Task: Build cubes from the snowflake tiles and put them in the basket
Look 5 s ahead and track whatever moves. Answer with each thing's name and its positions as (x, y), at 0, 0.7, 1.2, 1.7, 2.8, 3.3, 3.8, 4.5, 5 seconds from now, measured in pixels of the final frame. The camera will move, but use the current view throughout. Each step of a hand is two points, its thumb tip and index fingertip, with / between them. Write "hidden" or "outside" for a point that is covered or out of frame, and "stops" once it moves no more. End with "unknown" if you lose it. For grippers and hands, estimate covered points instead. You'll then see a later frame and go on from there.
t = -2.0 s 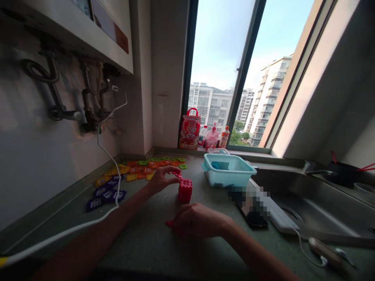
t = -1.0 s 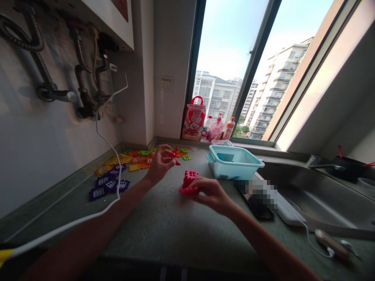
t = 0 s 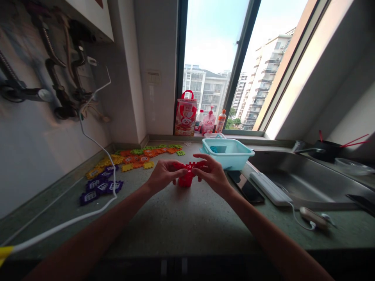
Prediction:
red snowflake tile: (181, 166) (176, 155) (167, 157) (162, 156) (178, 159) (184, 163) (185, 164) hidden hidden
red snowflake tile: (193, 165) (200, 154) (191, 157) (187, 161) (192, 156) (193, 155) (193, 159) (187, 166) hidden
left hand: (188, 171)/(186, 170) (172, 154)/(171, 156) (170, 154)/(170, 157) (167, 152)/(166, 155) (174, 157)/(173, 156) (182, 161)/(179, 162) (182, 162)/(180, 163) (160, 150)/(170, 158) (155, 151)/(169, 159)
right hand: (193, 171)/(193, 157) (206, 155)/(202, 152) (197, 160)/(197, 161) (194, 161)/(193, 161) (198, 159)/(197, 157) (201, 157)/(197, 155) (200, 158)/(197, 158) (197, 158)/(192, 160) (186, 183)/(170, 163)

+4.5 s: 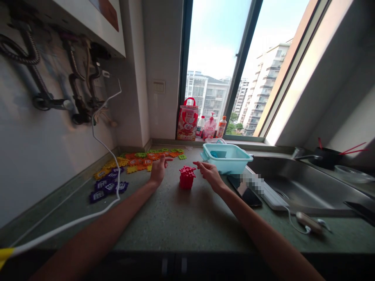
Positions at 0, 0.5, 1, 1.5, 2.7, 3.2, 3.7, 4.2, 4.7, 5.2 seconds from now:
tall stack of red tiles: (187, 179) (187, 179) (185, 181) (183, 180) (228, 155) (225, 157) stops
short stack of red tiles: hidden hidden hidden hidden (185, 184) (184, 185) (186, 183) (209, 166) (226, 154) hidden
left hand: (164, 154)/(173, 162) (159, 155)/(172, 163) (158, 155)/(172, 165) (161, 155)/(173, 165) (185, 192)/(186, 171) (185, 193)/(185, 166) (184, 192)/(185, 161) (188, 187)/(182, 159) (185, 179)/(186, 167) (169, 180)/(167, 172)
right hand: (198, 162)/(194, 164) (187, 186)/(173, 166) (185, 189)/(174, 178) (185, 188)/(179, 182) (224, 159)/(222, 157) (220, 146)/(220, 143) (190, 194)/(180, 172) (192, 181)/(183, 174) (226, 154)/(225, 151) (186, 184)/(180, 179)

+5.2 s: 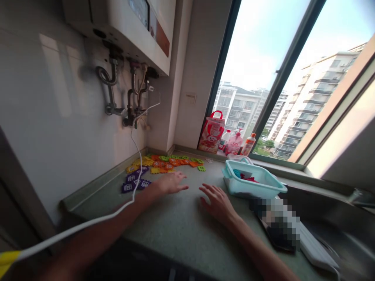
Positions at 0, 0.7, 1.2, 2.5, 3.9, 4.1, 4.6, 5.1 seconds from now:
bunch of purple tiles: (135, 181) (146, 183) (196, 200) (188, 193) (190, 197) (193, 197) (194, 195) (190, 193)
left hand: (188, 188)/(187, 179) (153, 192)/(154, 180) (194, 214)/(203, 201) (187, 194)/(191, 184) (179, 208)/(185, 196) (184, 208)/(188, 193) (184, 187)/(187, 186) (183, 188)/(184, 182)
right hand: (204, 197)/(198, 190) (200, 204)/(193, 201) (206, 203)/(199, 189) (196, 196)/(198, 189) (196, 212)/(194, 198) (200, 212)/(197, 199) (204, 196)/(203, 187) (201, 206)/(199, 195)

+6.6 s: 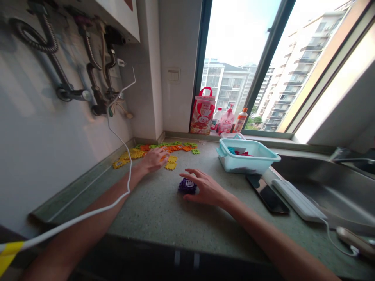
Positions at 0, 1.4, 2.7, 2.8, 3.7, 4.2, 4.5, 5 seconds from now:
bunch of purple tiles: (187, 186) (240, 150) stops
bunch of yellow tiles: (128, 158) (131, 154) hidden hidden (133, 165) (180, 189) (186, 182) (186, 182)
left hand: (168, 159)/(170, 157) (129, 160)/(131, 152) unknown
right hand: (185, 198)/(180, 176) (239, 154)/(240, 154) (199, 187)/(189, 181) (199, 187)/(189, 181) (202, 189)/(196, 180) (203, 186)/(197, 177) (206, 178)/(200, 172) (205, 180)/(203, 178)

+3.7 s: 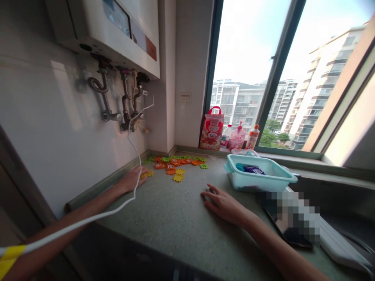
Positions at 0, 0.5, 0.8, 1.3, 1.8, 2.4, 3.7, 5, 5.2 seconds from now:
bunch of yellow tiles: (146, 174) (185, 202) (192, 195) (192, 195) (192, 195) (192, 195) (190, 194) stops
left hand: (147, 177)/(149, 174) (187, 215)/(193, 206) (193, 185)/(199, 176) (178, 179)/(179, 174) (174, 178)/(181, 174) (174, 183)/(180, 176) (175, 200)/(185, 186) (168, 188)/(167, 182) (168, 188)/(165, 185)
right hand: (207, 204)/(201, 194) (208, 201)/(203, 191) (211, 192)/(206, 186) (211, 195)/(209, 193) (212, 195)/(210, 192) (213, 196)/(210, 193) (213, 196)/(211, 194) (181, 177)/(180, 178) (189, 181)/(186, 184)

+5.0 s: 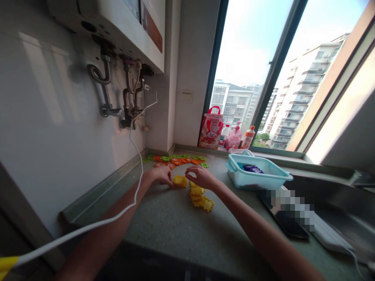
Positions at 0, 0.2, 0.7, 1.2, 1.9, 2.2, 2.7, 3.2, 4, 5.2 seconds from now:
left hand: (172, 189)/(169, 182) (172, 189)/(168, 185) (177, 189)/(170, 187) (177, 190)/(180, 176) (176, 188)/(176, 182) (177, 189)/(176, 183) (178, 188)/(178, 183) (180, 190)/(177, 183) (182, 190)/(181, 181) (185, 189)/(184, 181)
right hand: (186, 177)/(185, 178) (194, 181)/(190, 184) (194, 179)/(189, 179) (196, 181)/(193, 178) (186, 186)/(186, 180) (185, 185)/(185, 179) (186, 185)/(184, 180) (184, 183)/(184, 179) (247, 227)/(239, 215) (216, 204)/(217, 183)

